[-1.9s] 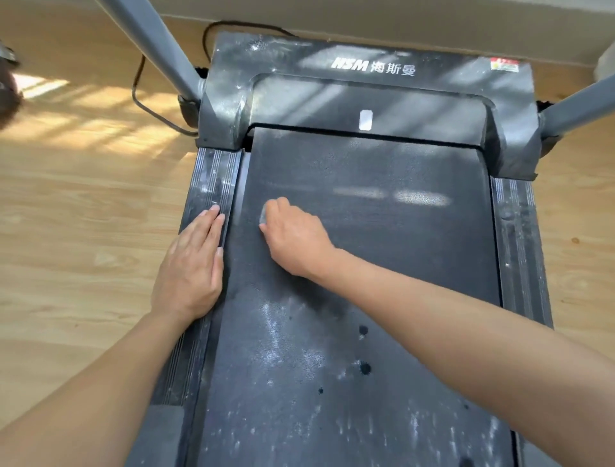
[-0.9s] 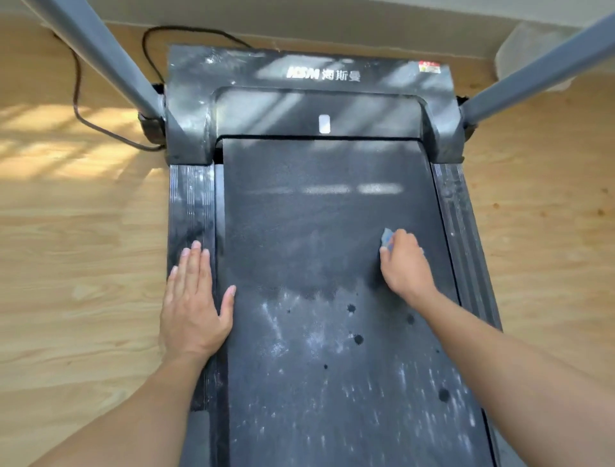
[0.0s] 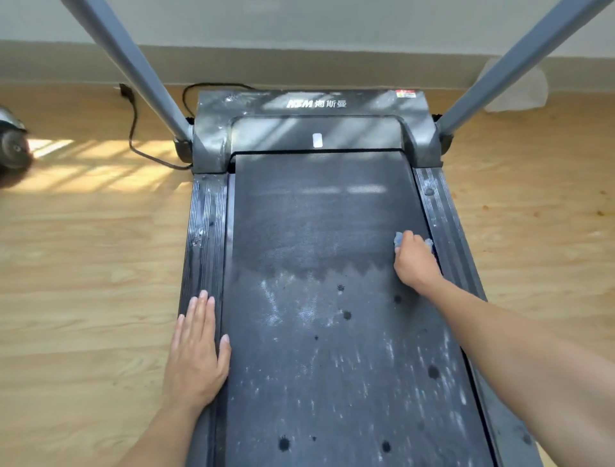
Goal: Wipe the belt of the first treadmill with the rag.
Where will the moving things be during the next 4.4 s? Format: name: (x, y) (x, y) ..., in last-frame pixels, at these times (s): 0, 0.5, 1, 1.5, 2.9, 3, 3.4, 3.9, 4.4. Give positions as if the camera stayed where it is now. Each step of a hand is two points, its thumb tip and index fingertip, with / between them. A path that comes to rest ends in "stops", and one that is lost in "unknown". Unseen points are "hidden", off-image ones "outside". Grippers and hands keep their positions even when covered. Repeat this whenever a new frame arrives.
small blue rag: (408, 240) (242, 259) (412, 255) (244, 289) (266, 344) (264, 328) (276, 319) (268, 266) (296, 246)
left hand: (222, 335)/(206, 300) (211, 339)/(201, 303) (213, 335)/(205, 301) (208, 337)/(204, 300) (202, 338)/(200, 302) (203, 339)/(201, 302) (204, 338)/(201, 302) (204, 340)/(201, 303) (214, 335)/(202, 301)
right hand: (403, 249)/(404, 246) (244, 271)/(242, 268) (404, 261)/(409, 264) (235, 311)/(233, 307) (268, 390)/(259, 378) (269, 354)/(263, 348) (276, 352)/(267, 342) (265, 283)/(258, 276) (293, 256)/(293, 254)

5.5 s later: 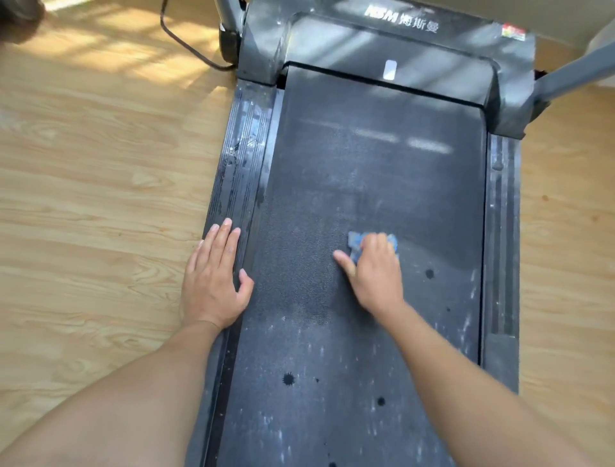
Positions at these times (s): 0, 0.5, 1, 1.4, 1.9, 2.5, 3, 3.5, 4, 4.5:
small blue rag: (370, 244) (369, 295) (374, 334) (403, 199) (419, 280) (433, 320) (449, 323) (454, 230) (455, 360) (320, 213)
left hand: (240, 268)/(230, 225) (240, 268)/(230, 226) (239, 269)/(229, 227) (238, 269)/(230, 229) (260, 265)/(232, 227) (258, 268)/(232, 228) (255, 269)/(230, 227) stops
right hand: (338, 248)/(364, 252) (353, 304)/(362, 311) (358, 341)/(364, 350) (391, 202)/(398, 202) (405, 281)/(410, 288) (413, 319)/(422, 329) (447, 330)/(449, 335) (440, 222)/(444, 226) (447, 356)/(447, 364) (314, 218)/(317, 217)

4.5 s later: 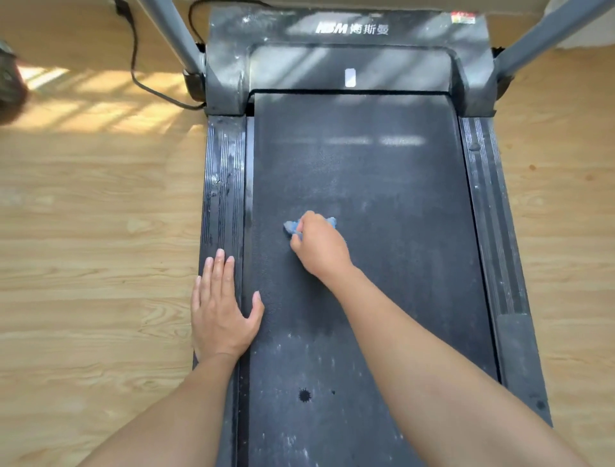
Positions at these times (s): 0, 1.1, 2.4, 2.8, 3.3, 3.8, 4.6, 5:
small blue rag: (307, 226) (279, 211) (462, 245) (324, 240) (407, 264) (361, 270) (473, 297) (266, 310)
left hand: (252, 290)/(222, 256) (244, 291)/(221, 257) (245, 290)/(223, 257) (237, 287)/(222, 257) (231, 290)/(223, 260) (230, 289)/(223, 258) (226, 293)/(224, 259) (223, 295)/(221, 258)
right hand: (302, 232)/(306, 231) (268, 244)/(282, 202) (423, 257)/(456, 231) (310, 274)/(311, 234) (375, 284)/(403, 250) (336, 317)/(346, 264) (416, 300)/(457, 282) (255, 368)/(248, 321)

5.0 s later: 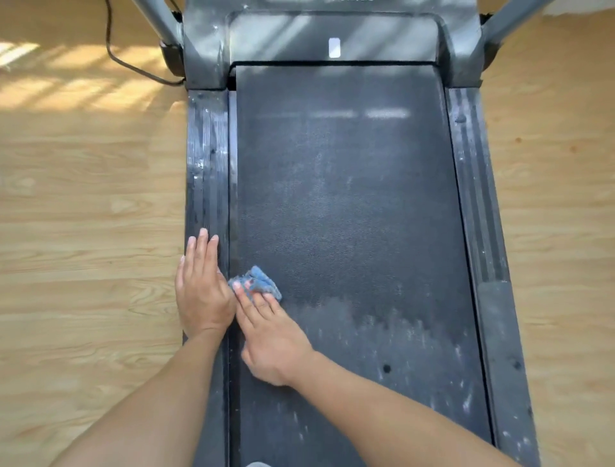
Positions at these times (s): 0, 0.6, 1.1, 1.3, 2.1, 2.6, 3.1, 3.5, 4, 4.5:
small blue rag: (256, 285) (420, 269) (414, 270) (415, 272) (430, 281) (321, 342) (330, 410) (301, 430) (301, 439) (302, 399)
left hand: (212, 271)/(209, 235) (222, 266)/(212, 235) (230, 336)/(203, 315) (264, 350)/(213, 329) (266, 369)/(212, 327) (255, 399)/(210, 338) (263, 375)/(238, 326) (318, 425)/(312, 404) (311, 398)/(301, 396) (275, 360)/(264, 361)
right hand: (246, 340)/(238, 296) (414, 323)/(403, 279) (412, 299)/(428, 272) (414, 301)/(427, 272) (447, 279)/(459, 278) (344, 338)/(353, 339) (337, 406)/(340, 416) (325, 418)/(332, 418) (299, 461)/(301, 452) (316, 422)/(313, 389)

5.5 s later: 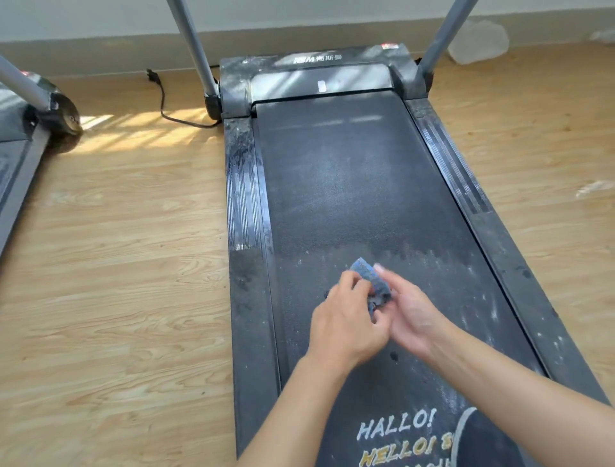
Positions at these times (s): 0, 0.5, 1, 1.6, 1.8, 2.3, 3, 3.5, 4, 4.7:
small blue rag: (369, 283) (349, 287) (309, 253) (308, 259) (308, 325) (296, 269) (320, 259) (324, 325) (333, 349) (319, 358)
left hand: (380, 306)/(373, 296) (335, 289)/(331, 292) (253, 312)/(253, 297) (293, 338)/(266, 302) (276, 341)/(265, 308) (270, 343)/(261, 307) stops
right hand: (373, 267)/(354, 276) (349, 286)/(345, 284) (306, 277)/(309, 265) (306, 282)/(291, 253) (312, 372)/(293, 323) (285, 316)/(282, 266) (317, 291)/(303, 252) (329, 362)/(306, 314) (339, 411)/(316, 345) (326, 411)/(302, 350)

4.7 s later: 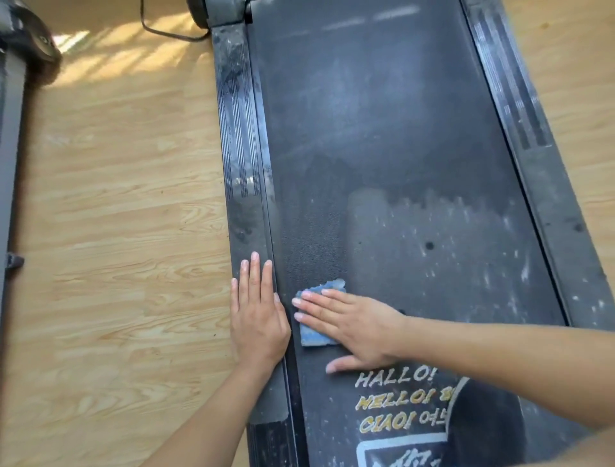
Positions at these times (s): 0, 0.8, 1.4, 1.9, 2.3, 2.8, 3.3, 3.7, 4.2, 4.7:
small blue rag: (320, 313) (361, 205) (358, 276) (393, 306) (397, 173) (417, 226) (436, 286) (449, 202) (464, 197) (503, 308)
left hand: (271, 295)/(262, 263) (271, 295)/(261, 262) (293, 298)/(294, 266) (300, 302)/(292, 268) (306, 299)/(294, 263) stops
right hand: (324, 363)/(304, 305) (333, 243)/(348, 192) (338, 324)/(341, 264) (365, 358)/(378, 293) (356, 200)/(387, 159) (371, 252)/(406, 206) (395, 315)/(425, 264) (404, 225)/(437, 185) (414, 212)/(452, 175) (481, 332)/(485, 287)

